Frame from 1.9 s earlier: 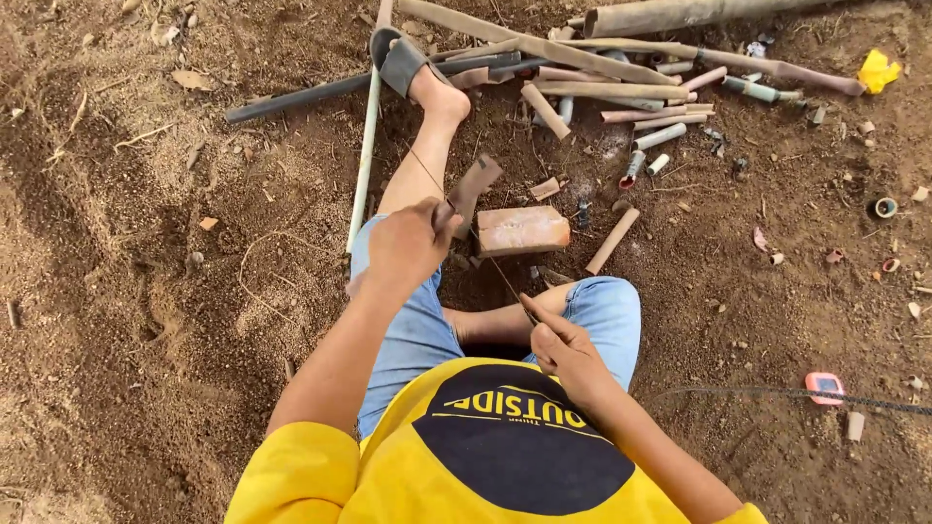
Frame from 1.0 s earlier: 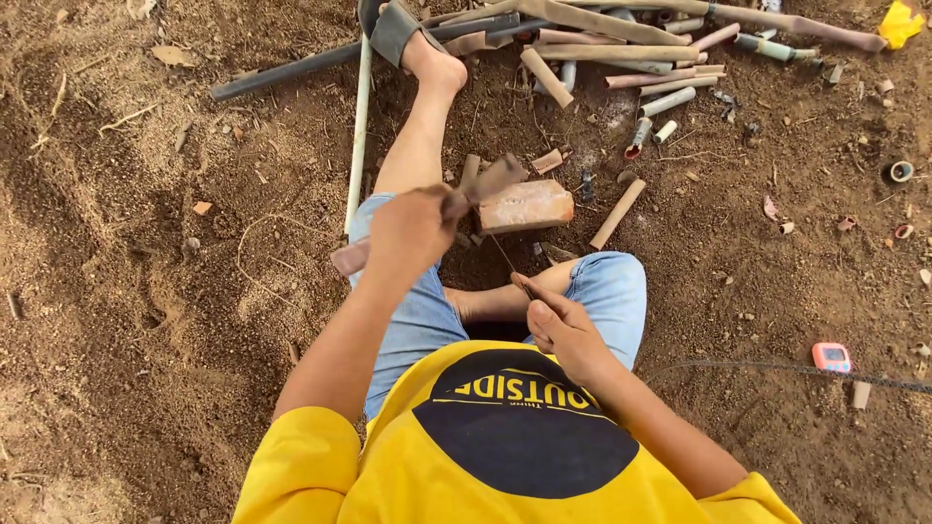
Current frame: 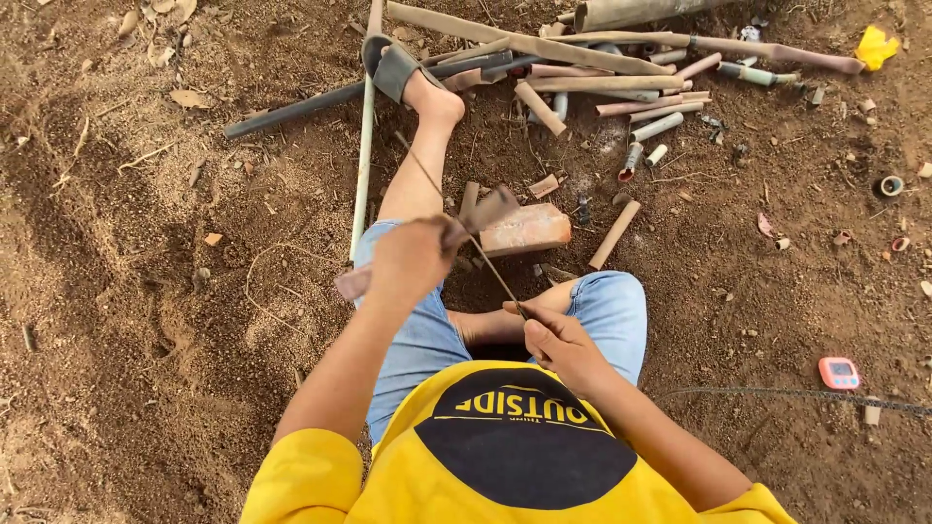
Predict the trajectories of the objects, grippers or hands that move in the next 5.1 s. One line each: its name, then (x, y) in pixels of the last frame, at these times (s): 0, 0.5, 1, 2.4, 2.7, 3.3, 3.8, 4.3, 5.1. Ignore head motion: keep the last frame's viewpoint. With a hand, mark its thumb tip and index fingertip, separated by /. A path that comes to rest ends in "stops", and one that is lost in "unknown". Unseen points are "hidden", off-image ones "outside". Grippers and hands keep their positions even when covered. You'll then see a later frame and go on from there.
thin hand saw with black handle: (470, 237) (471, 218) (480, 223) (490, 239) (491, 241) (493, 240) (485, 237) (491, 228) (479, 228)
flattened brown pipe piece: (427, 245) (439, 243) (453, 250) (436, 243) (431, 238) (431, 233) (436, 248) (440, 244) (413, 222)
left hand: (457, 233)/(448, 242) (463, 238)/(455, 241) (473, 256)/(465, 246) (472, 231)/(462, 232) (465, 225)/(455, 229) (463, 217)/(454, 220) (474, 231)/(463, 236) (481, 228)/(473, 230) (454, 217)/(428, 200)
right hand: (532, 320)/(508, 304) (535, 311)/(515, 297) (534, 309)/(517, 298) (558, 329)/(539, 302) (559, 330)/(541, 302) (556, 321)/(539, 291) stops

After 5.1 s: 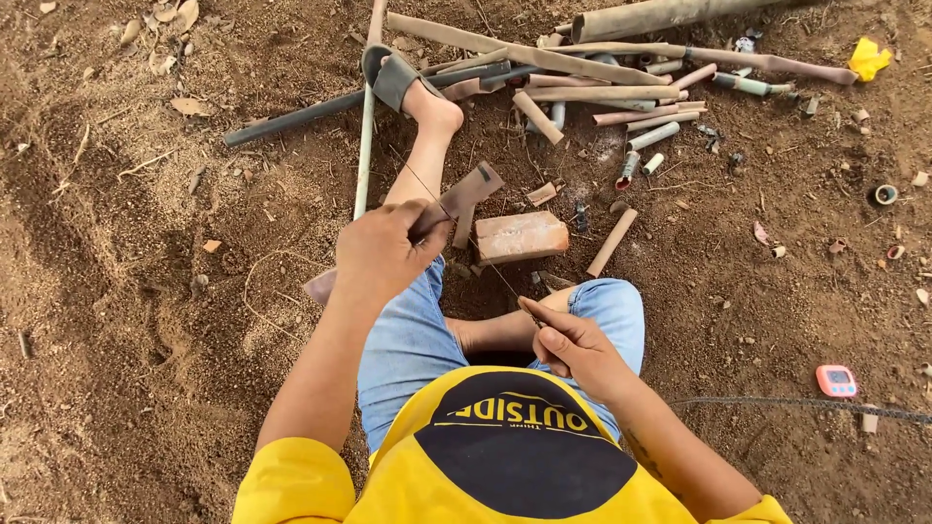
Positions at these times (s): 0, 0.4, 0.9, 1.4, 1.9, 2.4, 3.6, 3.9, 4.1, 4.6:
thin hand saw with black handle: (472, 239) (470, 250) (471, 254) (482, 258) (484, 243) (480, 250) (470, 267) (469, 244) (465, 247) (477, 260)
flattened brown pipe piece: (406, 233) (424, 255) (427, 259) (429, 252) (433, 253) (414, 239) (385, 233) (418, 245) (402, 234) (419, 251)
left hand: (447, 228)/(421, 211) (465, 257)/(438, 249) (468, 257)/(438, 252) (465, 248)/(443, 245) (476, 246)/(453, 243) (453, 232)/(429, 231) (407, 226)/(398, 214) (439, 239)/(436, 231) (416, 231)/(410, 225) (433, 253)/(429, 247)
right hand: (544, 327)/(526, 298) (536, 336)/(519, 306) (533, 338)/(518, 308) (542, 343)/(524, 312) (548, 335)/(530, 305) (546, 340)/(527, 312) (533, 341)/(514, 313) (531, 332)/(516, 302) (535, 334)/(519, 302) (530, 338)/(512, 305)

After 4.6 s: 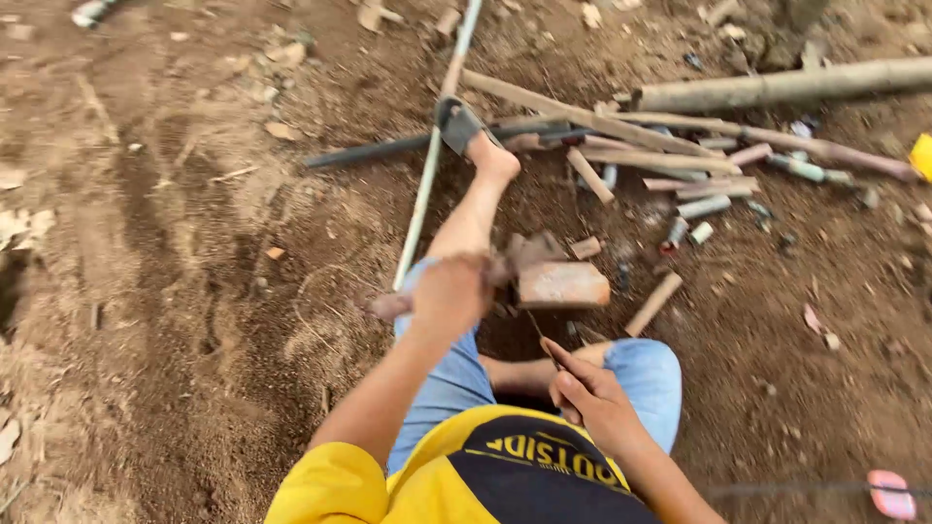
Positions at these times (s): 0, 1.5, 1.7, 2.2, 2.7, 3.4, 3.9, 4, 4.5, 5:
thin hand saw with black handle: (518, 295) (499, 307) (513, 315) (547, 339) (564, 343) (553, 342) (551, 337) (549, 331) (549, 339) (540, 344)
flattened brown pipe piece: (466, 278) (426, 252) (429, 264) (483, 294) (494, 293) (499, 308) (502, 309) (503, 310) (489, 306) (479, 315)
left hand: (479, 282)/(476, 275) (448, 241)/(431, 250) (449, 262)/(431, 266) (504, 302)/(490, 287) (518, 298)/(507, 292) (520, 306)/(508, 306) (516, 310)/(506, 309) (518, 310)/(507, 310) (520, 302)/(502, 298) (503, 312)/(493, 304)
right hand: (560, 379)/(546, 344) (551, 386)/(536, 359) (554, 407)/(557, 362) (577, 414)/(575, 381) (594, 422)/(593, 389) (587, 412)/(583, 375) (580, 400)/(575, 367) (575, 391)/(570, 359) (583, 418)/(583, 379) (591, 422)/(580, 399)

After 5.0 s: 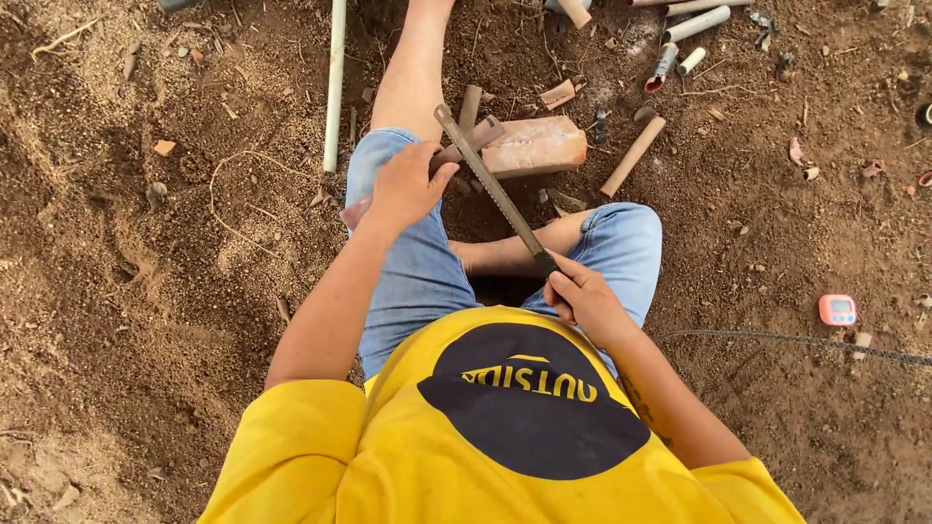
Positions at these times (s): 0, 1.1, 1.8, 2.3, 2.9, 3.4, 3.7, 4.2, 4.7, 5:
thin hand saw with black handle: (499, 196) (481, 173) (474, 180) (469, 174) (473, 177) (472, 170) (470, 167) (481, 165) (477, 163) (479, 174)
flattened brown pipe piece: (424, 172) (416, 184) (417, 176) (418, 167) (416, 164) (423, 166) (415, 153) (427, 145) (423, 152) (428, 158)
left hand: (452, 165)/(439, 153) (450, 171)/(434, 155) (444, 162)/(434, 151) (440, 156)/(433, 148) (433, 148)/(428, 164) (443, 153)/(436, 168) (431, 148)/(418, 165) (444, 142)/(438, 159) (436, 143)/(428, 164) (440, 143)/(437, 163)
right hand: (557, 274)/(546, 250) (535, 258)/(526, 218) (531, 255)/(515, 217) (527, 249)/(509, 212) (532, 256)/(514, 217) (531, 251)/(512, 210) (530, 248)/(514, 206) (535, 245)/(517, 206) (536, 244)/(518, 201) (540, 253)/(519, 214)

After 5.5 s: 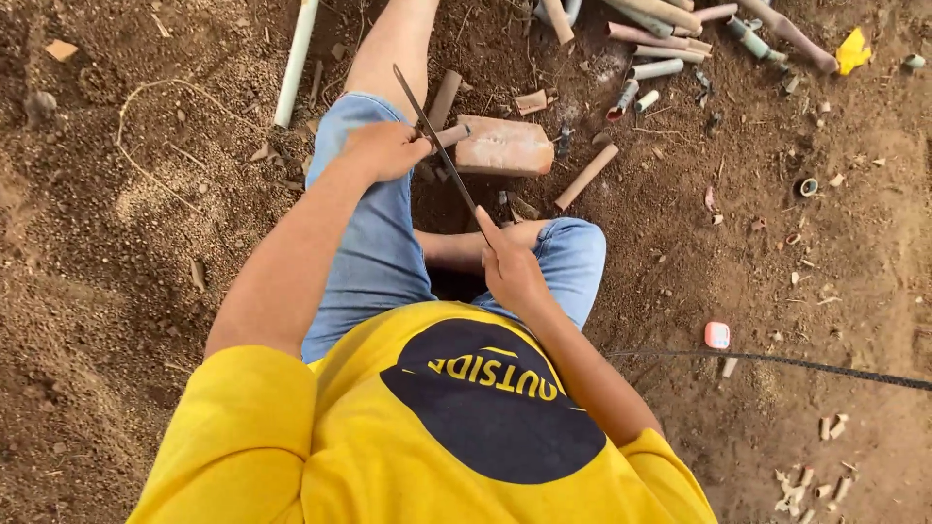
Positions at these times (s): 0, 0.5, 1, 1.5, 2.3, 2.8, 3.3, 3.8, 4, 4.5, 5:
thin hand saw with black handle: (444, 156) (442, 147) (449, 155) (454, 161) (454, 153) (455, 158) (437, 146) (431, 129) (449, 152) (450, 159) (448, 143)
flattened brown pipe piece: (403, 151) (404, 148) (404, 140) (399, 140) (396, 136) (395, 136) (387, 133) (391, 134) (392, 136) (394, 139) (403, 131)
left hand: (424, 144)/(410, 156) (425, 142)/(413, 151) (423, 135)/(411, 145) (424, 136)/(413, 139) (425, 130)/(411, 136) (423, 133)/(410, 140) (415, 133)/(401, 139) (420, 132)/(403, 140) (422, 133)/(408, 137) (416, 155)/(403, 148) (421, 136)/(407, 134)
right hand: (492, 246)/(481, 206) (488, 241)/(480, 200) (497, 248)/(488, 205) (499, 252)/(489, 210) (503, 244)/(490, 200) (501, 249)/(489, 205) (482, 235)/(470, 190) (477, 217)/(465, 176) (496, 239)/(484, 195) (495, 243)/(485, 199) (499, 237)/(488, 192)

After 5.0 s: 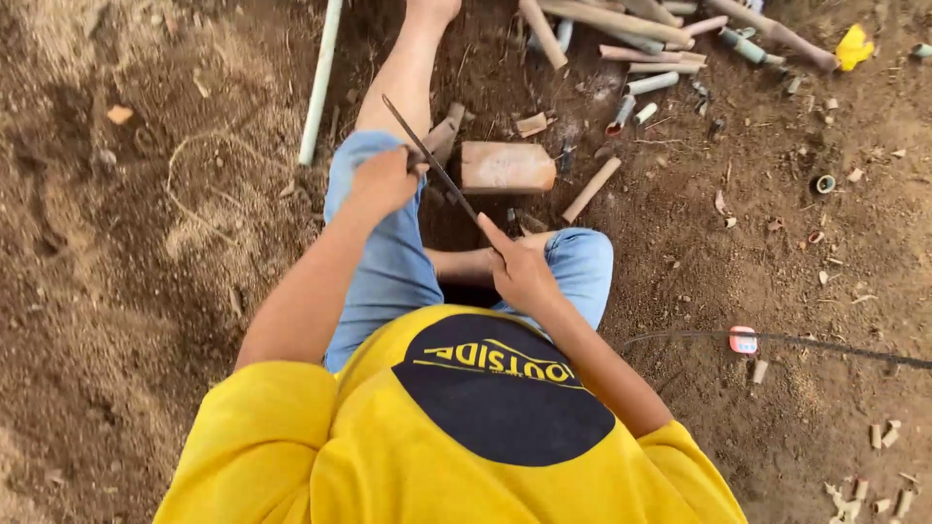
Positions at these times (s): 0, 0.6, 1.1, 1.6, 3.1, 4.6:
left hand: (420, 171)/(407, 170) (419, 178)/(404, 172) (420, 182)/(409, 177) (422, 184)/(409, 183) (419, 183)/(403, 183) (439, 183)/(415, 181)

